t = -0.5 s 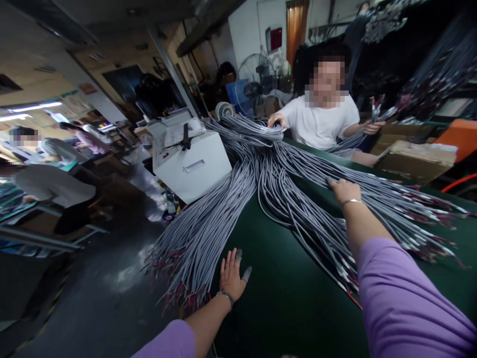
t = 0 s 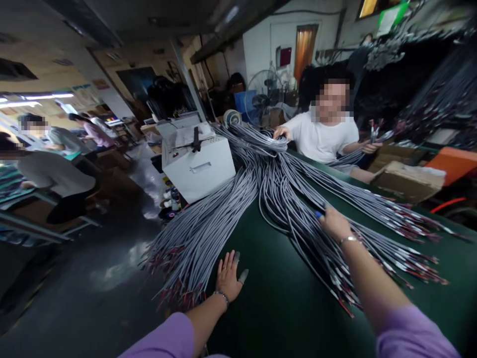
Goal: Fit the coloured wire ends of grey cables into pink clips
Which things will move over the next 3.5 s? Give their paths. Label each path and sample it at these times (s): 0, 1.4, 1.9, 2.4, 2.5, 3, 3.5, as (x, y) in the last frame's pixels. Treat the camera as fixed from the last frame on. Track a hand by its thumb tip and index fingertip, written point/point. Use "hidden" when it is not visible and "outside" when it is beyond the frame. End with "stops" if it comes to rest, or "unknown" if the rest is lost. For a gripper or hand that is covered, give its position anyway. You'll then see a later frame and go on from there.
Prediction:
long bundle of grey cables: (287, 197) (281, 189) (283, 195) (285, 197) (286, 197) (282, 192) (280, 182)
left hand: (244, 271)/(240, 252) (253, 146)/(255, 147) unknown
right hand: (319, 216)/(324, 207) (316, 247)/(319, 235) (317, 247)/(318, 234) (316, 245)/(316, 231) (316, 245)/(316, 231) (313, 245)/(320, 230) (302, 217)/(314, 210)

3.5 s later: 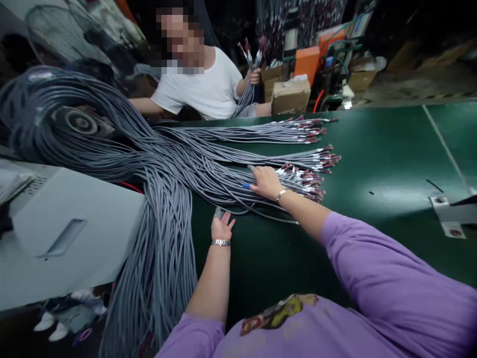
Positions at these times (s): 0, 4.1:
long bundle of grey cables: (205, 171) (222, 208)
right hand: (248, 188)/(253, 173) (293, 242)/(304, 240)

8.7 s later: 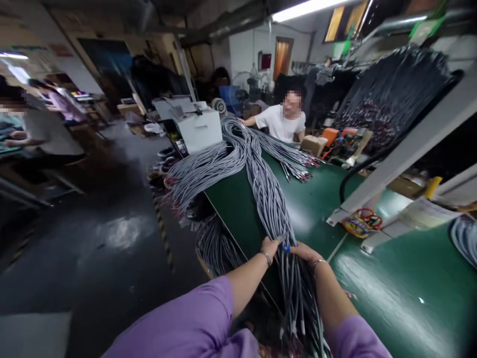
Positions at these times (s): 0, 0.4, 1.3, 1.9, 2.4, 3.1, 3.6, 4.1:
long bundle of grey cables: (262, 184) (291, 204) (345, 259) (298, 200) (298, 200) (264, 172) (266, 165) (265, 171)
right hand: (282, 248)/(281, 252) (320, 262)/(327, 255) unknown

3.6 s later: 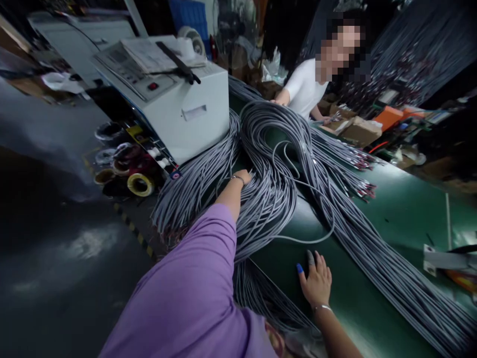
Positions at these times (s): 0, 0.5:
long bundle of grey cables: (317, 179) (330, 199)
left hand: (252, 176)/(247, 176) (256, 224)/(250, 224)

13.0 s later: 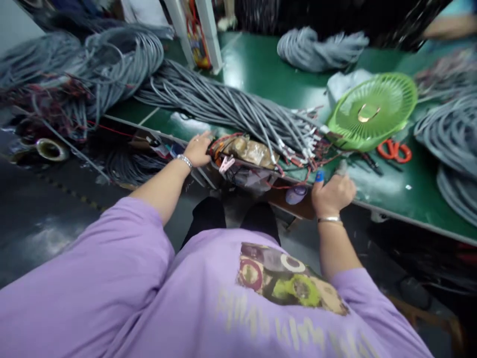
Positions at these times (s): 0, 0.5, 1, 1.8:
left hand: (208, 158)/(212, 143) (210, 159)/(216, 142) (216, 158)/(220, 140) (209, 155)/(216, 133)
right hand: (320, 176)/(333, 175) (322, 176)/(331, 178) (326, 171)/(346, 177) (322, 180)/(335, 169)

